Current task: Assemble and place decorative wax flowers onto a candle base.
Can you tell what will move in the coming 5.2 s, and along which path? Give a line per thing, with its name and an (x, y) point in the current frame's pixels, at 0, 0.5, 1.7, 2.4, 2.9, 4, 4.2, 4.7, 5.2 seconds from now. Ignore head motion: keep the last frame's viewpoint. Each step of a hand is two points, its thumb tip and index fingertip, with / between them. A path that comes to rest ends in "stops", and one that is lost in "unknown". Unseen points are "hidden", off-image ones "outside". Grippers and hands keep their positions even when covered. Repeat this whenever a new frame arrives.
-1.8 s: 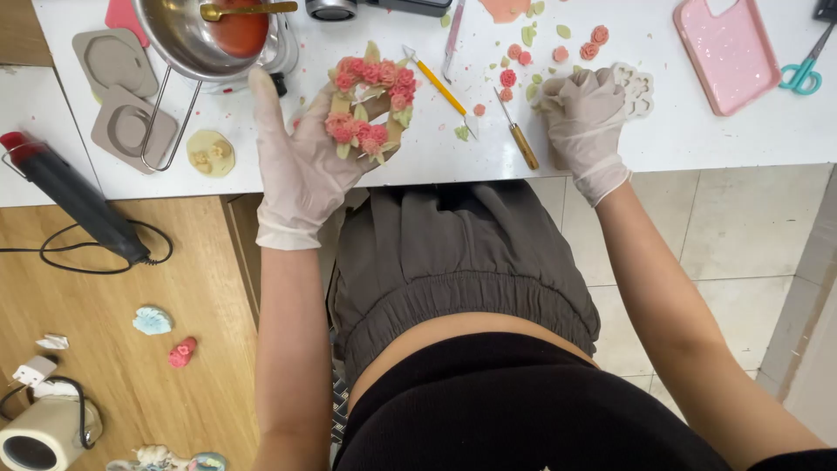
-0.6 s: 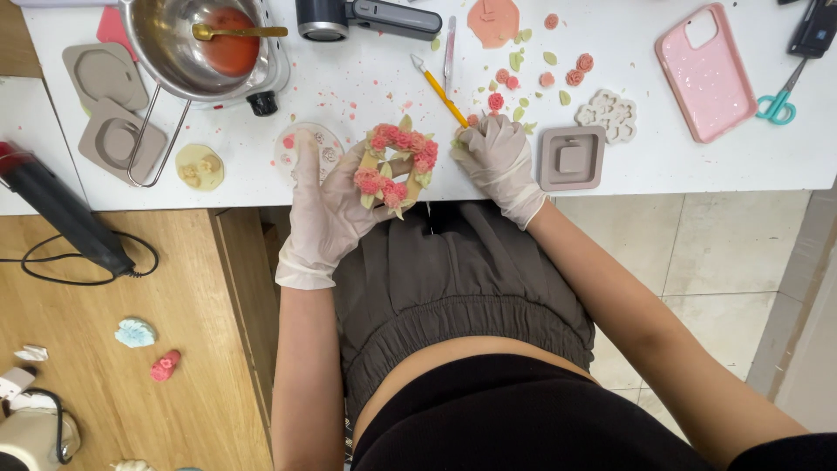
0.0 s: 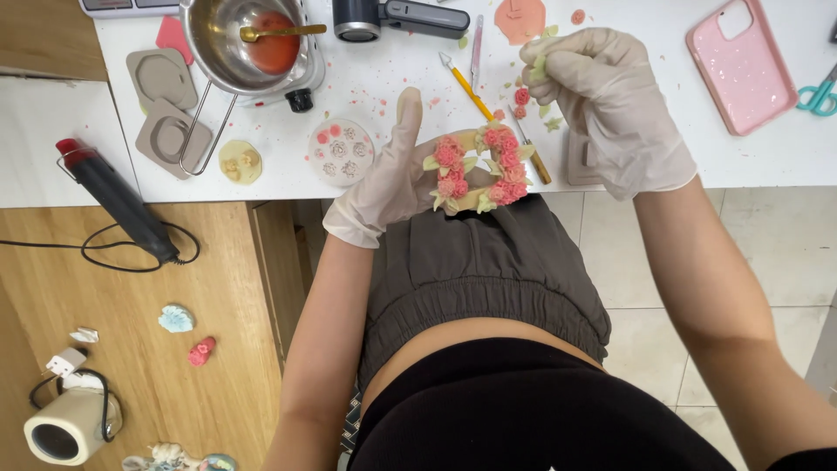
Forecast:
square wax frame with pink flowers: (479, 170) (486, 187) (480, 185) (481, 191) (478, 194) (483, 206) (484, 201) (484, 200) (486, 185)
small pale green wax decoration: (539, 67) (483, 136) (468, 145) (476, 151) (468, 154) (498, 145) (495, 140) (488, 135) (488, 141)
left hand: (400, 104)/(480, 142) (421, 110)/(485, 155) (410, 114)/(478, 150) (435, 138)/(459, 121) (436, 131)/(482, 144) (486, 148)/(524, 168) (484, 142)/(515, 158) (475, 142)/(505, 157) (437, 88)/(489, 110)
right hand: (562, 50)/(549, 51) (500, 133)/(488, 118) (476, 143)/(458, 126) (478, 149)/(454, 131) (475, 152)/(454, 135) (512, 139)/(496, 117) (508, 134)/(492, 113) (508, 123)/(495, 104) (504, 125)/(492, 109)

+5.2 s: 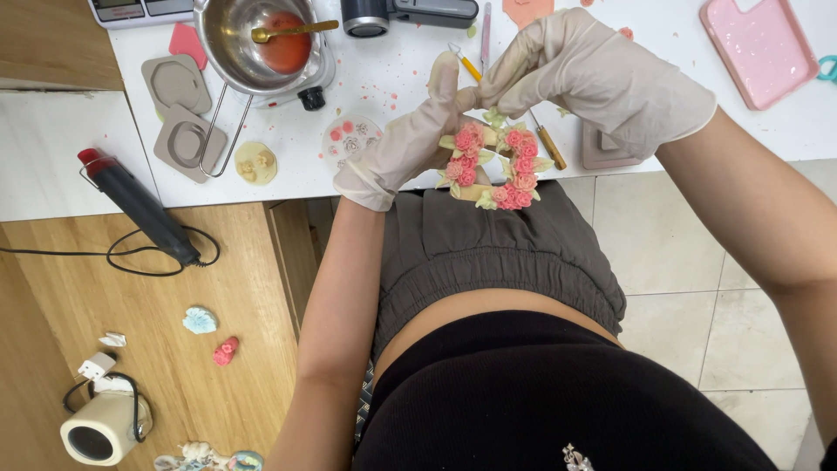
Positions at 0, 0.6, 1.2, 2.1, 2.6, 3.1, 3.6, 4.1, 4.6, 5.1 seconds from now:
square wax frame with pink flowers: (493, 164) (485, 149) (483, 155) (462, 147) (471, 142) (465, 135) stops
small pale green wax decoration: (494, 118) (474, 113) (470, 116) (546, 84) (559, 108) (542, 104) (455, 90) (458, 90) (487, 81) (462, 57)
left hand: (442, 66)/(492, 91) (436, 68)/(464, 84) (441, 77)/(455, 103) (440, 80)/(467, 117) (466, 103)/(464, 86) (445, 76)/(431, 78) (458, 106)/(460, 87) (443, 78)/(452, 75) (474, 75)/(487, 74) (461, 65)/(461, 63)
right hand: (509, 101)/(497, 86) (482, 106)/(470, 86) (475, 111)/(465, 89) (566, 79)/(546, 49) (577, 103)/(566, 74) (560, 97)/(550, 69) (469, 94)/(461, 71) (473, 85)/(464, 89) (499, 77)/(491, 83) (531, 97)/(535, 86)

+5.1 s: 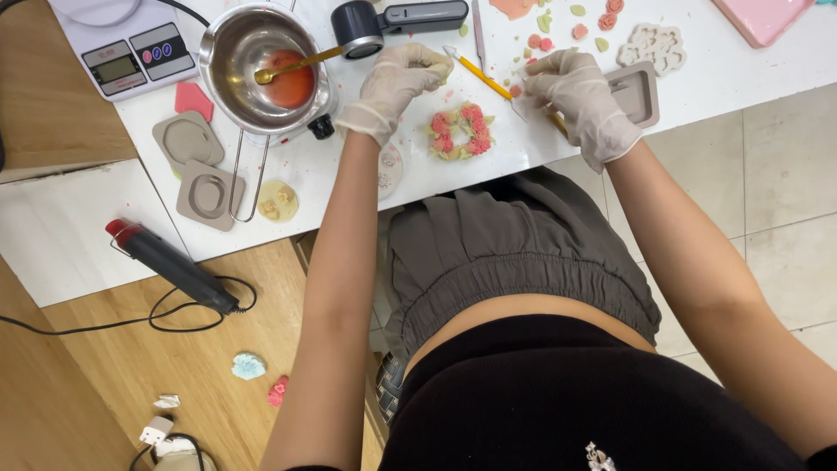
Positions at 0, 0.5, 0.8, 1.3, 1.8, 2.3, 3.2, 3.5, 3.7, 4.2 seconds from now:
small pale green wax decoration: (446, 63) (452, 102) (450, 100) (449, 104) (447, 112) (442, 118) (443, 121) (441, 128) stops
left hand: (447, 71)/(446, 68) (452, 99)/(454, 94) (451, 100)/(454, 96) (449, 108)/(448, 102) (444, 122)/(448, 107) (439, 127)/(448, 115) (445, 121)/(442, 112) (434, 130)/(446, 110) (442, 132)/(442, 117) (438, 134)/(440, 125)
right hand: (524, 89)/(525, 76) (523, 124)/(519, 121) (499, 147)/(498, 144) (483, 141)/(488, 137) (482, 139)/(487, 135) (484, 138)/(489, 133) (483, 131)/(487, 130) stops

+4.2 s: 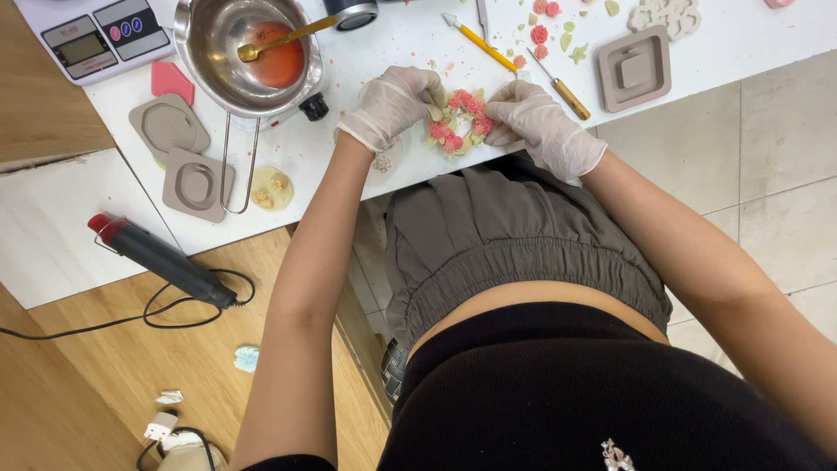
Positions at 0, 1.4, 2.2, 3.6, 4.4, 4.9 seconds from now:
square wax frame with pink flowers: (459, 122) (467, 125) (467, 82) (472, 35) (257, 150) (163, 244)
small pale green wax decoration: (435, 111) hidden hidden (585, 50) (408, 120) hidden
long gold spoon: (288, 38) (288, 38) (288, 38) (288, 38) (282, 73) (279, 92)
left hand: (436, 116)/(439, 106) (413, 133)/(441, 142) (373, 78)/(429, 70) (340, 75)/outside (158, 232)/(208, 132) (93, 329)/(120, 235)
right hand: (485, 106)/(489, 105) (474, 78)/(475, 91) (513, 33)/(499, 62) (608, 64)/(599, 24) (424, 102)/(410, 92) (264, 131)/(258, 105)

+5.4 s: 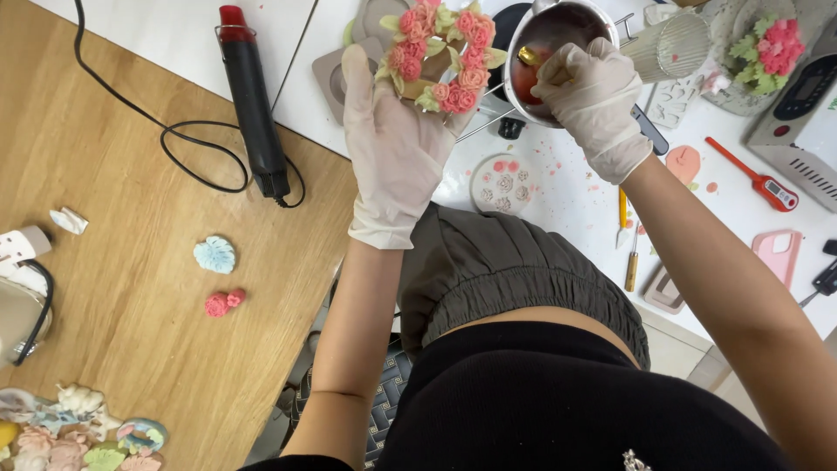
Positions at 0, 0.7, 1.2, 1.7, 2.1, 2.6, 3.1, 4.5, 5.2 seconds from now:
square wax frame with pink flowers: (439, 55) (475, 49) (518, 27) (527, 27) (533, 26) (531, 33) (535, 30) (548, 36) (562, 43)
long gold spoon: (539, 62) (552, 72) hidden hidden hidden hidden hidden hidden hidden
left hand: (341, 61)/(425, 27) (394, 50)/(456, 20) (516, 45)/(484, 14) (540, 54)/(508, 21) (537, 55)/(511, 27) (544, 66)/(503, 26) (551, 62)/(499, 20) (548, 69)/(515, 32) (568, 72)/(531, 32)
right hand: (538, 91)/(552, 80) (565, 74)/(592, 52) (620, 41)/(632, 50) (619, 38)/(644, 45) (614, 56)/(645, 51) (625, 54)/(645, 61) (639, 57)/(646, 74) (657, 68)/(630, 77) (635, 81)/(645, 83)

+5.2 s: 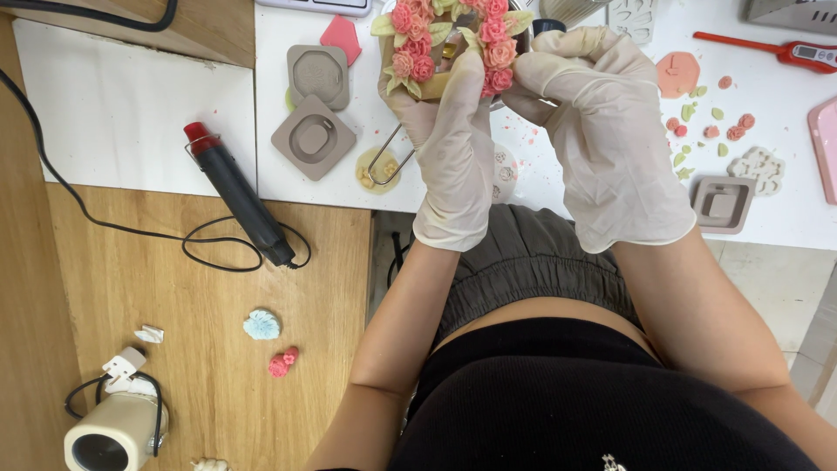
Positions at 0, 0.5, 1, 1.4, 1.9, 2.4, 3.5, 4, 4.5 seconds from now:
square wax frame with pink flowers: (451, 46) (464, 43) (514, 37) (603, 36) (692, 62) (592, 130) (412, 169) (399, 154) (421, 112)
long gold spoon: hidden hidden (471, 47) (471, 47) (471, 47) (471, 47) (435, 45) (512, 60) (623, 32)
left hand: (468, 73)/(419, 47) (480, 70)/(438, 46) (478, 58)/(490, 23) (561, 46)/(624, 23) (658, 56)/(714, 42) (573, 133)/(594, 106) (387, 184)/(430, 145) (374, 169)/(417, 131) (391, 130)/(440, 90)
right hand: (539, 54)/(551, 51) (547, 57)/(569, 53) (660, 70)/(625, 78) (750, 122)/(731, 127) (825, 149)/(832, 145) (688, 185)/(699, 180) (446, 58)/(448, 48) (522, 48)/(508, 67) (706, 37)/(632, 75)

